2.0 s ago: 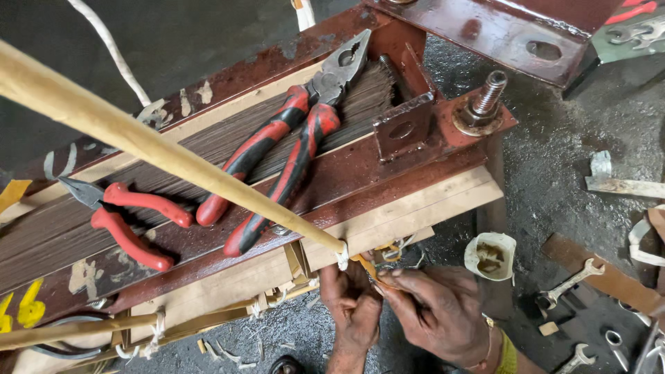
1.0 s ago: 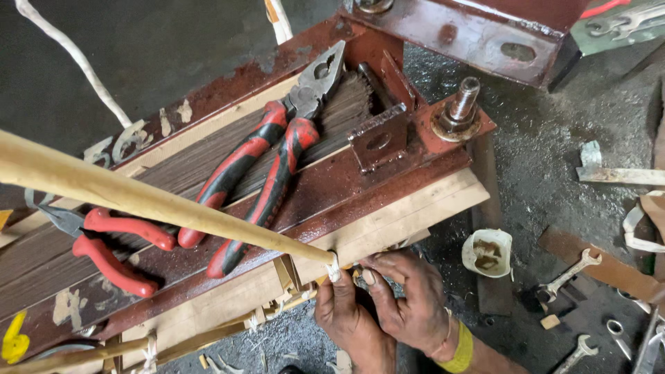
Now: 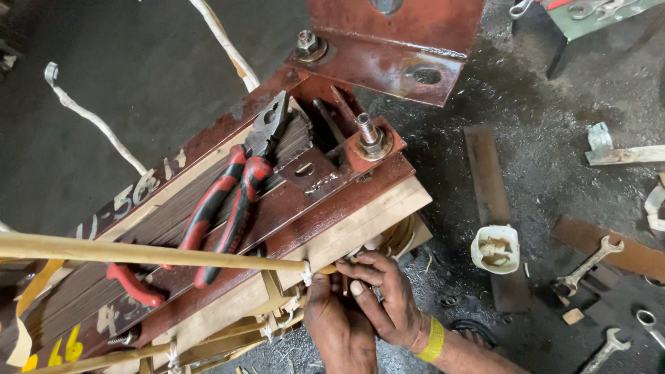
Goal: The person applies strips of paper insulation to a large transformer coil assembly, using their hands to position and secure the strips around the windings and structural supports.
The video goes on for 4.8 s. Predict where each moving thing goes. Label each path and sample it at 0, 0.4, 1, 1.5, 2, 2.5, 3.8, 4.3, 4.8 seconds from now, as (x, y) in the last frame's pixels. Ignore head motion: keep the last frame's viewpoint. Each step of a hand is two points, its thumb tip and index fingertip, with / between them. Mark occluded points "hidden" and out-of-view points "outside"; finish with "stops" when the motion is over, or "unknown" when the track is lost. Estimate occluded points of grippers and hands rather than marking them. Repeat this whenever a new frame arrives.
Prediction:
short orange-tan paper wrap: (328, 270) (333, 268) (329, 250) (327, 246) (329, 250) (323, 247) stops
left hand: (316, 273)/(325, 259) (346, 273)/(337, 251) (337, 251)/(338, 246) (328, 251)/(328, 238) (347, 251)/(331, 269) (347, 272)/(323, 242) (339, 283)/(326, 251) (336, 291)/(318, 254) (324, 288)/(319, 243)
right hand: (359, 287)/(361, 257) (366, 285)/(365, 249) (463, 250)/(470, 225) (476, 249)/(479, 236) (462, 247)/(472, 223) (352, 265)/(329, 233) (349, 295)/(326, 251) (345, 267)/(329, 240) (342, 261)/(317, 255)

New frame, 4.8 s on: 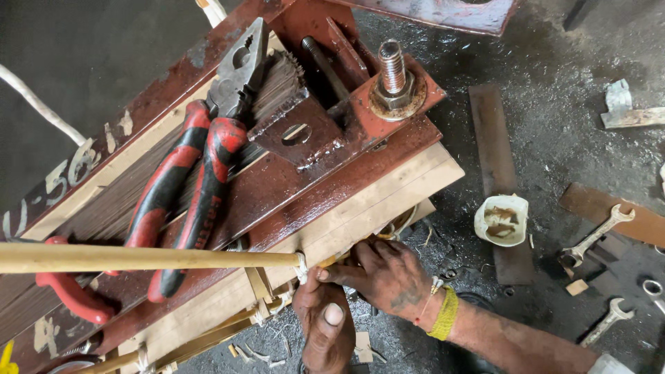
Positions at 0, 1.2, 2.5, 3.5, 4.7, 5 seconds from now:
left hand: (334, 318)/(325, 252) (349, 269)/(343, 250) (311, 272)/(328, 276) (274, 313)/(273, 289) outside outside
right hand: (352, 271)/(322, 266) (336, 323)/(334, 280) (446, 317)/(445, 296) outside outside outside

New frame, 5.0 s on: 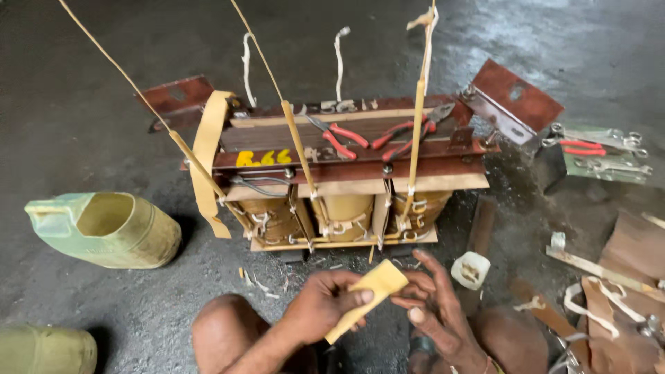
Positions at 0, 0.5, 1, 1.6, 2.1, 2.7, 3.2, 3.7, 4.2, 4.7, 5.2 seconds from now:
tan paper insulation strip: (368, 296) (462, 328) (471, 332) (481, 336) (473, 339) (474, 339) (485, 334) (471, 340) (444, 337) (413, 333) (425, 332)
left hand: (366, 292)/(371, 290) (430, 314)/(431, 316) (440, 307)/(451, 304) (436, 306)/(448, 304) (433, 310)/(446, 309) (433, 315)/(442, 315) (457, 317)/(436, 319) (454, 323)/(441, 298) (457, 337)/(443, 299) (409, 343)/(416, 335) (355, 336)/(365, 329)
right hand: (415, 312)/(426, 261) (508, 329)/(541, 295) (523, 336)/(534, 312) (530, 336)/(553, 300) (522, 346)/(532, 322) (525, 347)/(521, 327) (512, 327)/(563, 305) (508, 332)/(535, 301) (544, 346)/(581, 319) (435, 342)/(461, 303) (456, 331)/(482, 284)

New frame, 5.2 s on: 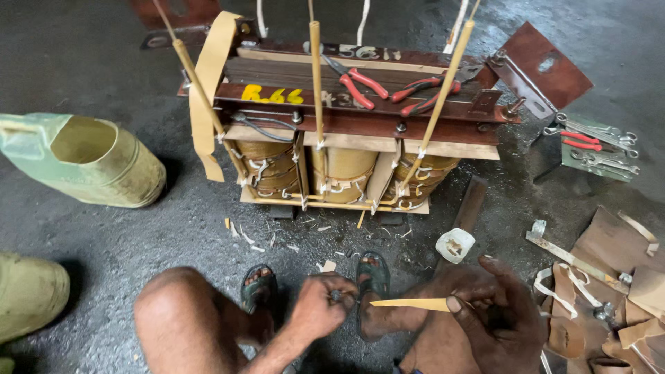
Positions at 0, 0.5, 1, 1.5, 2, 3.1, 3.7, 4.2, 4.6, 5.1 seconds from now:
tan paper insulation strip: (416, 303) (388, 248) (346, 196) (327, 229) (335, 226) (344, 229) (344, 234) (344, 237) (343, 233) (336, 230)
small white plastic glue cup: (454, 245) (454, 245) (454, 245) (453, 243) (421, 250) (392, 206) stops
left hand: (344, 301)/(354, 295) (384, 259)/(393, 238) (346, 198)/(349, 197) (328, 214)/(329, 215) (337, 211)/(339, 214) (348, 223)/(351, 220) (347, 230)/(348, 227) (345, 230)/(347, 225) (345, 229)/(347, 226) (337, 225)/(338, 220)
right hand: (454, 304)/(489, 261) (394, 249)/(397, 210) (445, 227)/(459, 216) (443, 256)/(446, 243) (416, 263)/(422, 253) (352, 219)/(360, 211) (355, 228)/(349, 218) (346, 239)/(340, 224) (352, 231)/(349, 216) (341, 197)/(344, 188)

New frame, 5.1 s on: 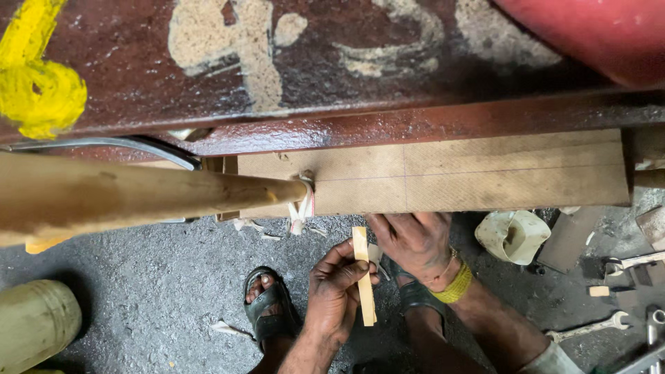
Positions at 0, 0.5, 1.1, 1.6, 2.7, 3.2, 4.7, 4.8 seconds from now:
tan paper insulation strip: (364, 276) (374, 261) (363, 255) (365, 257) (361, 260) (368, 261) (374, 228) (386, 220)
left hand: (364, 264)/(365, 241) (371, 226)/(371, 216) (368, 218)/(375, 205) (376, 224)/(377, 209) (367, 214)/(362, 205) (373, 213)/(370, 202) (387, 229)/(387, 221) (387, 238)/(389, 232)
right hand: (367, 214)/(372, 198) (376, 211)/(373, 204) (399, 214)/(400, 213) (396, 209)/(389, 212) (383, 225)/(377, 210) (389, 220)/(394, 210) (393, 212)/(384, 193) (391, 217)/(388, 195)

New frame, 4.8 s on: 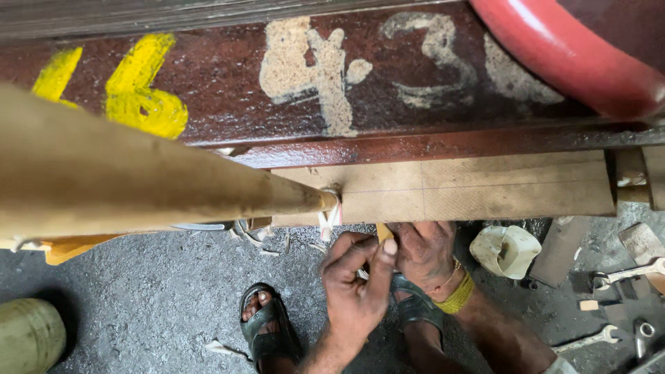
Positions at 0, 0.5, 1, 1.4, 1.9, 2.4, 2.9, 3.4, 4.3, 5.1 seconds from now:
tan paper insulation strip: (383, 234) (385, 231) (385, 230) hidden hidden hidden (378, 244) (404, 246) hidden hidden
left hand: (385, 251)/(386, 245) (376, 220)/(368, 204) (377, 212)/(372, 202) (375, 214)/(376, 207) (373, 220)/(375, 214) (374, 217)/(374, 216) (381, 249)/(379, 261) (379, 226)/(380, 215) (378, 221)/(379, 213) (380, 219)/(383, 217)
right hand: (388, 231)/(386, 210) (398, 224)/(394, 214) (387, 261)/(392, 238) (390, 265)/(409, 261) (389, 246)/(391, 245) (399, 246)/(410, 247) (388, 234)/(386, 212) (387, 224)/(388, 214) (445, 216)/(417, 218) (399, 255)/(404, 241)

